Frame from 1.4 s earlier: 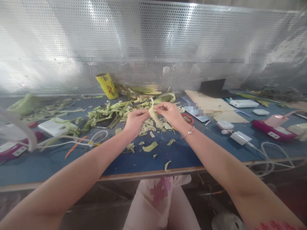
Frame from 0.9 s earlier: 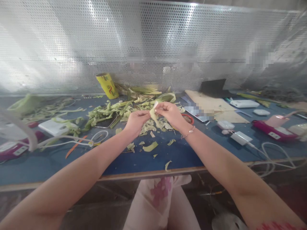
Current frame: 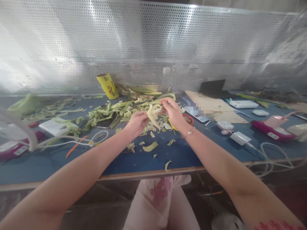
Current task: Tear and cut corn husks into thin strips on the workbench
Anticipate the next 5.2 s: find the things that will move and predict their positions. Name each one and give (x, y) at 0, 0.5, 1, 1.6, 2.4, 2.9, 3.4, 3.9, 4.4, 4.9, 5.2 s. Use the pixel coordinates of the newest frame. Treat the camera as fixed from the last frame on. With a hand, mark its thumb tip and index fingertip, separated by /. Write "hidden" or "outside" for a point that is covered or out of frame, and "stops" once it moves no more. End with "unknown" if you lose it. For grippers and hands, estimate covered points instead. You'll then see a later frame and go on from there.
right hand: (163, 102)/(160, 103) (154, 112)/(153, 114) (154, 111)/(154, 113) (155, 113)/(155, 114) (156, 111)/(157, 113) (160, 106)/(162, 109) (163, 104)/(163, 106) (158, 109)/(158, 110) (166, 102)/(165, 104) (162, 104)/(162, 107) (163, 103)/(162, 107)

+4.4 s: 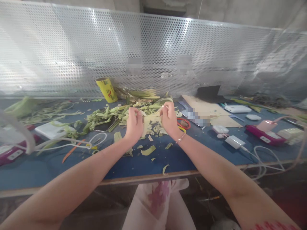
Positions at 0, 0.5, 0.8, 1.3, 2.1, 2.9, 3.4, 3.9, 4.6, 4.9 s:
pale corn husk strip: (151, 118) (150, 121) (150, 120) (152, 119) (156, 120) (146, 115) (149, 116) (150, 122) (147, 113) (147, 113)
left hand: (142, 113)/(139, 114) (141, 114)/(138, 114) (142, 113)/(139, 114) (143, 114)/(139, 113) (153, 128)/(156, 119) (153, 117)/(156, 116) (151, 122)/(152, 119) (150, 116)/(150, 117) (151, 118)/(145, 113) (153, 121)/(148, 115)
right hand: (164, 107)/(163, 108) (161, 108)/(160, 112) (161, 107)/(160, 111) (169, 104)/(167, 106) (153, 114)/(157, 118) (151, 116)/(154, 109) (156, 113)/(157, 114) (156, 115)/(153, 120) (153, 117)/(146, 114) (152, 115)/(149, 118)

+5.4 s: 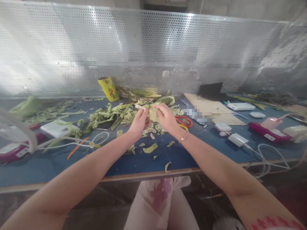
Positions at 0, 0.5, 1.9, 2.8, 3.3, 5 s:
pale corn husk strip: (152, 113) (153, 114) (154, 115) (158, 115) (155, 115) (159, 114)
left hand: (149, 108)/(150, 112) (148, 109)/(147, 114) (149, 114)/(148, 119) (152, 114)/(151, 118) (149, 114)/(148, 119) (158, 118)/(157, 119)
right hand: (158, 110)/(150, 108) (163, 111)/(153, 106) (155, 109)/(156, 115) (166, 103)/(162, 110) (157, 109)/(158, 114) (163, 104)/(164, 109)

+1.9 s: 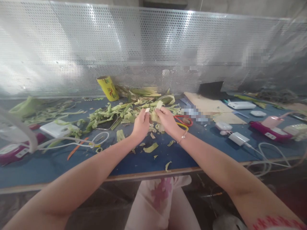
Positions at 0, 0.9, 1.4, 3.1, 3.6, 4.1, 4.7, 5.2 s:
pale corn husk strip: (154, 114) (158, 114) (155, 114) (160, 114) (159, 114) (156, 111) (159, 110) (160, 110)
left hand: (149, 113)/(148, 118) (152, 113)/(151, 118) (149, 113)/(148, 118) (158, 118)/(157, 119) (160, 119)/(156, 121) (158, 118)/(155, 119) (155, 118)/(152, 123) (154, 120)/(153, 123)
right hand: (155, 108)/(156, 115) (166, 103)/(162, 109) (157, 108)/(158, 114) (163, 104)/(164, 108) (160, 105)/(161, 109) (156, 108)/(161, 116) (159, 107)/(160, 112) (161, 106)/(163, 113)

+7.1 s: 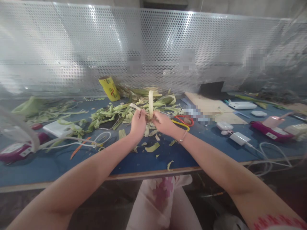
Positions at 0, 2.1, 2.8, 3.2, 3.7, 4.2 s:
pale corn husk strip: (150, 112) (159, 112) (159, 112) (158, 111) stops
left hand: (145, 109)/(146, 114) (158, 116)/(157, 121) (156, 114)/(153, 122) (157, 113)/(155, 119) (157, 115)/(154, 115) (155, 114)/(154, 114)
right hand: (152, 120)/(150, 118) (160, 107)/(159, 111) (159, 107)/(159, 110) (157, 109)/(155, 112) (157, 110)/(158, 113) (157, 108)/(161, 115)

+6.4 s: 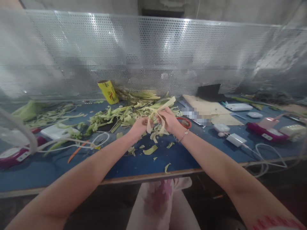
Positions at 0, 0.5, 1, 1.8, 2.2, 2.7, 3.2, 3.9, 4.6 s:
pale corn husk strip: (154, 114) (152, 117) (149, 117) (151, 120) (151, 120) (151, 118) (154, 115) (153, 113) (155, 112)
left hand: (155, 127)/(151, 124) (149, 113)/(146, 116) (146, 113)/(145, 115) (146, 118)/(153, 114) (146, 119)/(155, 112) (151, 121)/(149, 112) (150, 117)/(149, 120) stops
right hand: (158, 112)/(159, 110) (153, 117)/(156, 115) (151, 119)/(154, 117) (149, 122)/(154, 117) (148, 124)/(150, 119) (152, 114)/(152, 115) (155, 112)/(157, 114) (153, 113)/(154, 115) (155, 111)/(155, 112)

